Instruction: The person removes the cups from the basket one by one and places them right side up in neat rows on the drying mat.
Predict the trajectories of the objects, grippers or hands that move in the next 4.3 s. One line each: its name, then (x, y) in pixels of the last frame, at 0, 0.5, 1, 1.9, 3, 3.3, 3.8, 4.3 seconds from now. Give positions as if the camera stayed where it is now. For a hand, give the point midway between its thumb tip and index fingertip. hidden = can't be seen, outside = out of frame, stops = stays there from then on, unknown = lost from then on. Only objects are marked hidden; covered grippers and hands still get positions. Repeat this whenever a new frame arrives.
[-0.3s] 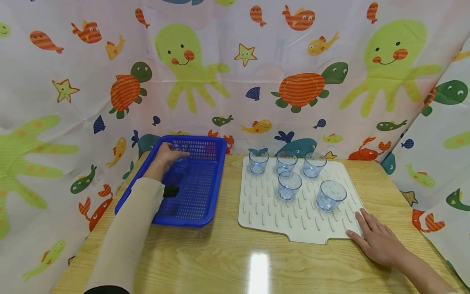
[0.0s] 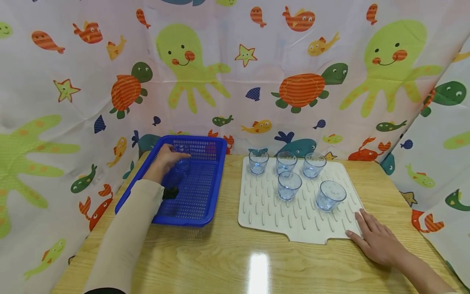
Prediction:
clear blue plastic cup: (180, 160) (180, 159) (188, 156) (194, 156) (204, 161) (206, 162) (207, 161) (208, 158)
left hand: (183, 150) (183, 148) (190, 148) (196, 150) (208, 154) (209, 156) (211, 154) (213, 152)

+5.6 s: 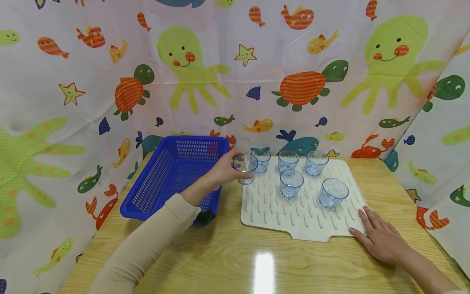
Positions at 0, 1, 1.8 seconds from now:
clear blue plastic cup: (245, 168) (259, 178) hidden
left hand: (251, 165) (263, 173) unknown

